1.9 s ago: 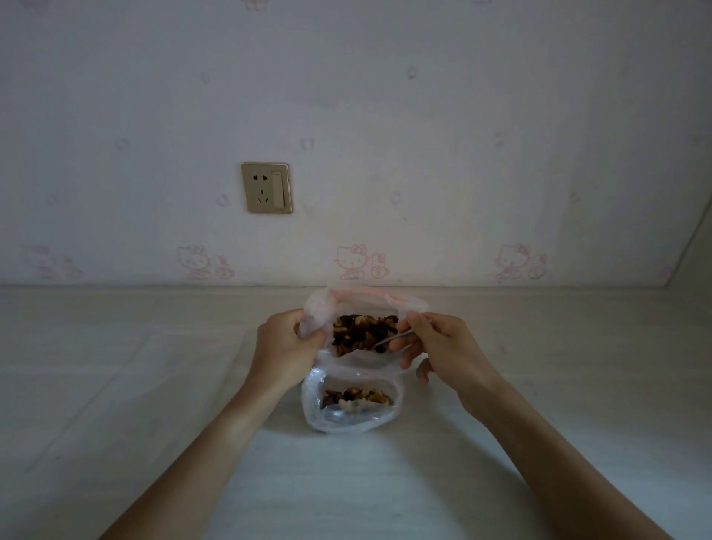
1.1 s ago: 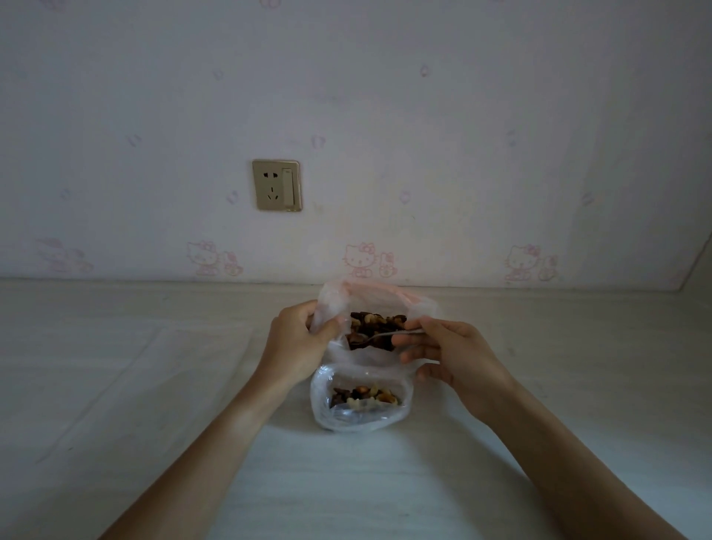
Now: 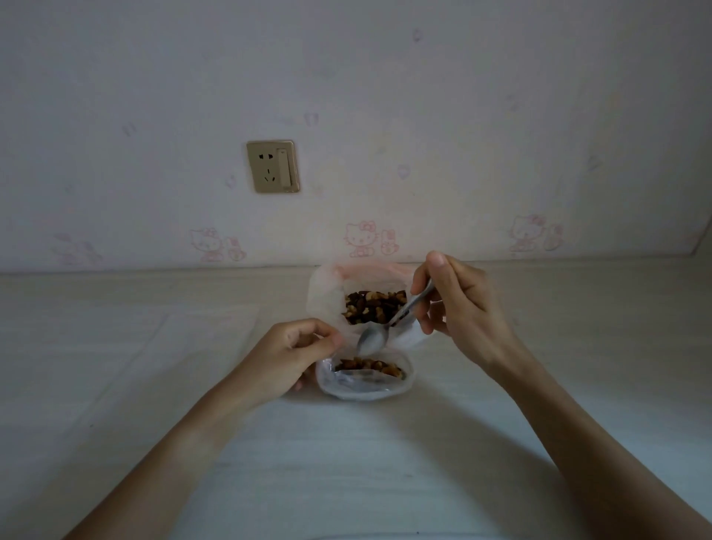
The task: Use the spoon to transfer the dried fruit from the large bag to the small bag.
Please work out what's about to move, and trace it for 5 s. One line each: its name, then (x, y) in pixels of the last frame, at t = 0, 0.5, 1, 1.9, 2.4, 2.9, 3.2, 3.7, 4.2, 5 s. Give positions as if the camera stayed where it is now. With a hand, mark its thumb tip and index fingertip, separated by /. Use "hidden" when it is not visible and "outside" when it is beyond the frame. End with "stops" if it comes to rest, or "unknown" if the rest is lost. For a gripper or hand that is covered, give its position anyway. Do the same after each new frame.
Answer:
metal spoon: (400, 313) (415, 295) (421, 310) (407, 310) (407, 296) (413, 285) (402, 309) (397, 300) (414, 297) (403, 311)
left hand: (339, 337)/(343, 348) (333, 331)/(334, 348) (342, 292)/(340, 314) (349, 296)/(341, 312) (339, 280)/(347, 293) (328, 317)/(312, 344) (337, 338)/(338, 351) (330, 342)/(331, 356) (341, 290)/(329, 317) (348, 305)/(351, 318)
right hand: (435, 250)/(417, 291) (467, 254)/(439, 282) (453, 265)/(433, 296) (432, 289)/(411, 307) (447, 282)/(423, 293) (461, 252)/(434, 277) (431, 257)/(413, 294) (441, 252)/(416, 285) (455, 258)/(430, 287) (422, 289)/(404, 309)

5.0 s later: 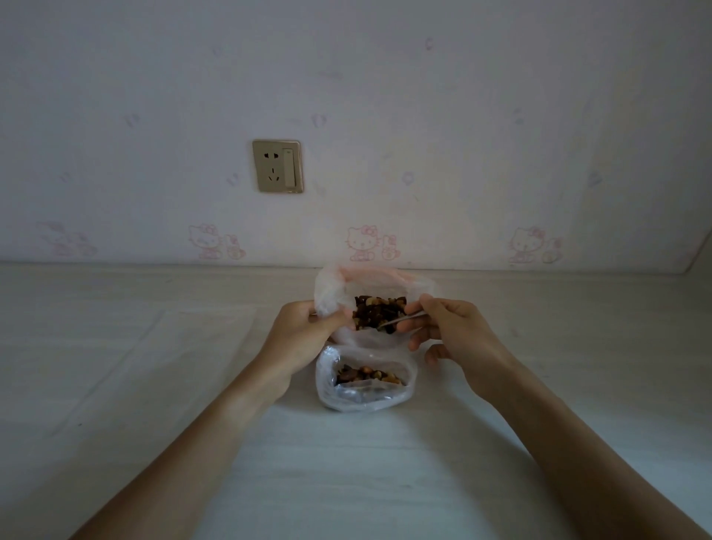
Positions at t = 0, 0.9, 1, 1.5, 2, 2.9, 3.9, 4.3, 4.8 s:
metal spoon: (405, 318) (417, 299) (417, 302) (429, 324) (435, 323) (418, 315) (418, 291) (408, 317) (418, 302)
left hand: (350, 310)/(352, 323) (329, 311)/(307, 348) (335, 322)/(315, 353) (357, 346)/(360, 353) (355, 349)/(359, 356) (335, 311)/(324, 329) (328, 295)/(319, 314) (340, 352)/(340, 366) (342, 352)/(338, 368)
right hand: (425, 296)/(406, 316) (462, 277)/(436, 296) (464, 275)/(438, 296) (455, 254)/(437, 299) (476, 245)/(452, 293) (448, 276)/(427, 305) (471, 272)/(445, 289) (448, 258)/(426, 292) (468, 263)/(441, 289)

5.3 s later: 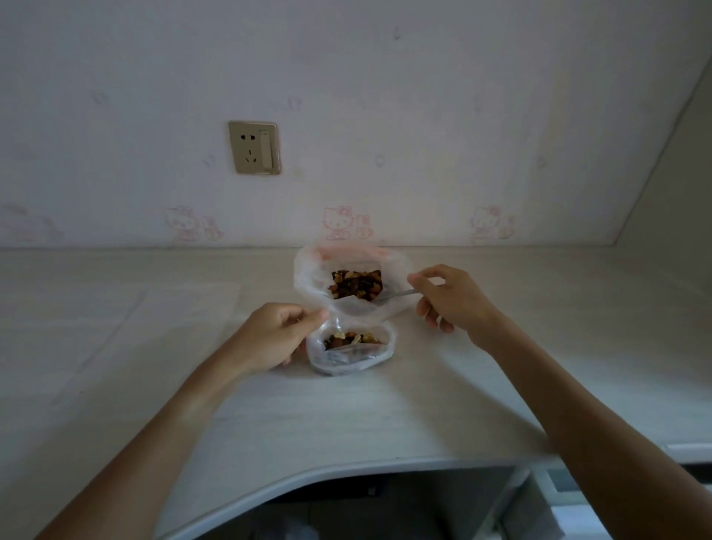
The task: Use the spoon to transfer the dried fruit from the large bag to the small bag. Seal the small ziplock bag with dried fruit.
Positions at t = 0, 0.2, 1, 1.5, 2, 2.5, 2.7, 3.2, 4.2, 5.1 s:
small ziplock bag with dried fruit: (352, 344) (352, 344) (351, 343) (356, 339) (351, 341) (354, 335) (355, 335) (354, 336) (355, 336) (355, 329)
left hand: (324, 307)/(313, 333) (292, 328)/(300, 349) (319, 338)/(302, 339) (333, 316)/(341, 334) (316, 337)/(304, 334) (323, 306)/(330, 324) (330, 314)/(333, 325) (312, 319)/(311, 320) (308, 312)/(309, 311) (331, 304)/(320, 298)
right hand: (411, 274)/(415, 282) (428, 272)/(436, 279) (389, 326)/(392, 333) (393, 330)/(384, 346) (393, 337)/(409, 344) (397, 314)/(386, 331) (381, 315)/(379, 333) (407, 326)/(412, 328) (407, 313)/(397, 311) (395, 305)/(403, 317)

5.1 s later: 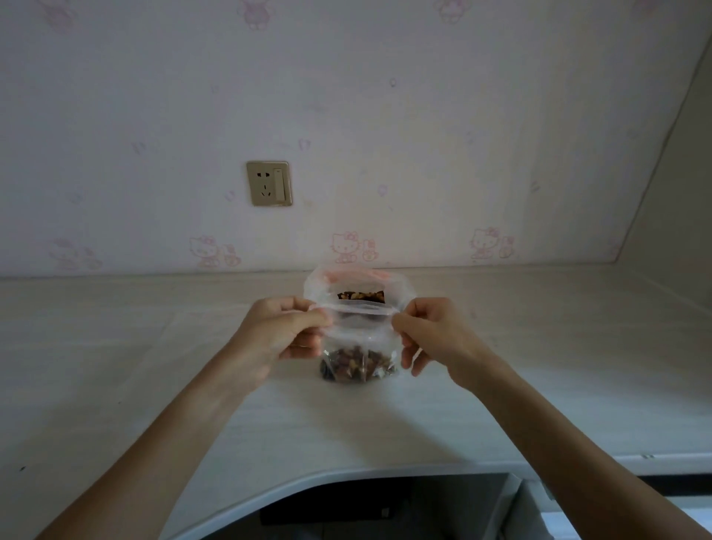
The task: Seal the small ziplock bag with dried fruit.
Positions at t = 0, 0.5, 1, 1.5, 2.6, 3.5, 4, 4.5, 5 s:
small ziplock bag with dried fruit: (358, 346) (355, 344) (356, 340) (352, 336) (358, 330) (357, 324) (356, 325) (359, 325) (355, 343)
left hand: (335, 324)/(326, 318) (330, 302)/(330, 320) (336, 311)/(336, 305) (341, 288)/(327, 291) (340, 304)/(344, 291) (332, 284)/(313, 281) (341, 288)/(312, 268) (338, 281)/(313, 263) (378, 302)/(375, 292)
right hand: (393, 323)/(401, 334) (401, 308)/(395, 322) (388, 315)/(391, 321) (395, 294)/(400, 292) (394, 292)/(388, 280) (384, 285)/(392, 282) (388, 297)/(399, 285) (371, 278)/(380, 277) (384, 303)/(376, 288)

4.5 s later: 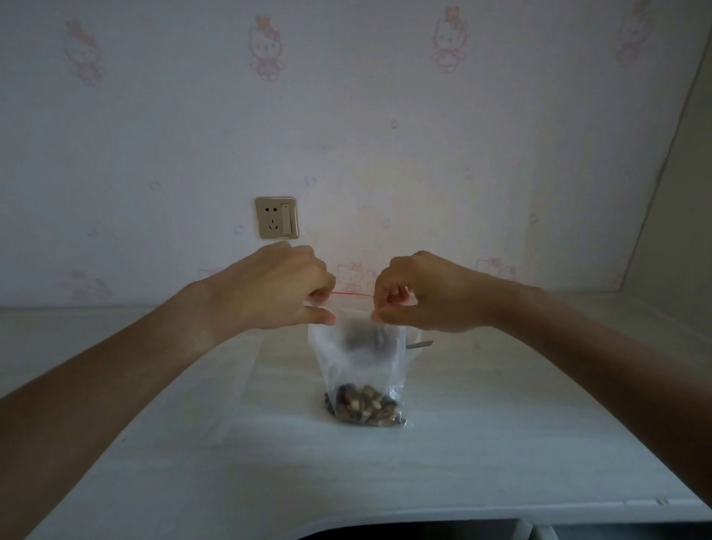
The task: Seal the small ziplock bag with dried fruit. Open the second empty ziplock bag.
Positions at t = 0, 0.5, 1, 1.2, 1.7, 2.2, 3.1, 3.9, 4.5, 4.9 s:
small ziplock bag with dried fruit: (364, 362) (360, 381) (357, 383) (354, 383) (349, 391) (351, 391) (373, 358) (374, 351) (494, 295) (496, 316)
left hand: (342, 317)/(319, 299) (382, 340)/(379, 329) (370, 313)/(356, 322) (356, 312)/(343, 328) (358, 330)/(338, 333) (361, 298)/(342, 323) (355, 319)/(344, 304) (368, 367)/(353, 365) (378, 409)/(380, 400) (382, 408)/(382, 400)
right hand: (375, 316)/(384, 314) (388, 340)/(380, 325) (364, 336)/(356, 305) (362, 332)/(361, 322) (364, 334)/(372, 329) (376, 303)/(372, 309) (416, 293)/(415, 290) (375, 394)/(379, 380) (508, 303)/(498, 311) (536, 295)/(535, 294)

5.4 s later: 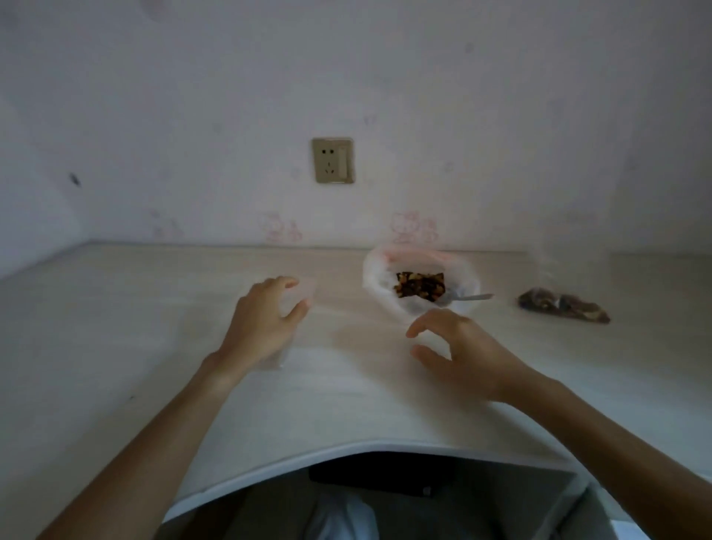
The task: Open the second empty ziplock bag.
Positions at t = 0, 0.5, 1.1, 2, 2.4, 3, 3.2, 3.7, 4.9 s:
empty clear ziplock bag: (278, 325) (264, 324) (341, 286) (433, 314) (420, 322) (428, 289) (447, 276) (437, 277) (434, 270)
left hand: (304, 304)/(295, 288) (274, 304)/(274, 312) (352, 267)/(357, 253) (405, 254)/(397, 261) (394, 255)/(383, 266) (382, 245)/(391, 239) (405, 251)/(415, 250) (424, 289)/(418, 278) (387, 267)/(402, 266)
right hand: (415, 346)/(409, 334) (392, 355)/(390, 350) (374, 246)/(369, 256) (445, 268)/(428, 266) (458, 264)/(451, 280) (471, 248)/(472, 249) (487, 238)/(489, 246) (449, 293)/(465, 297) (465, 279)/(467, 282)

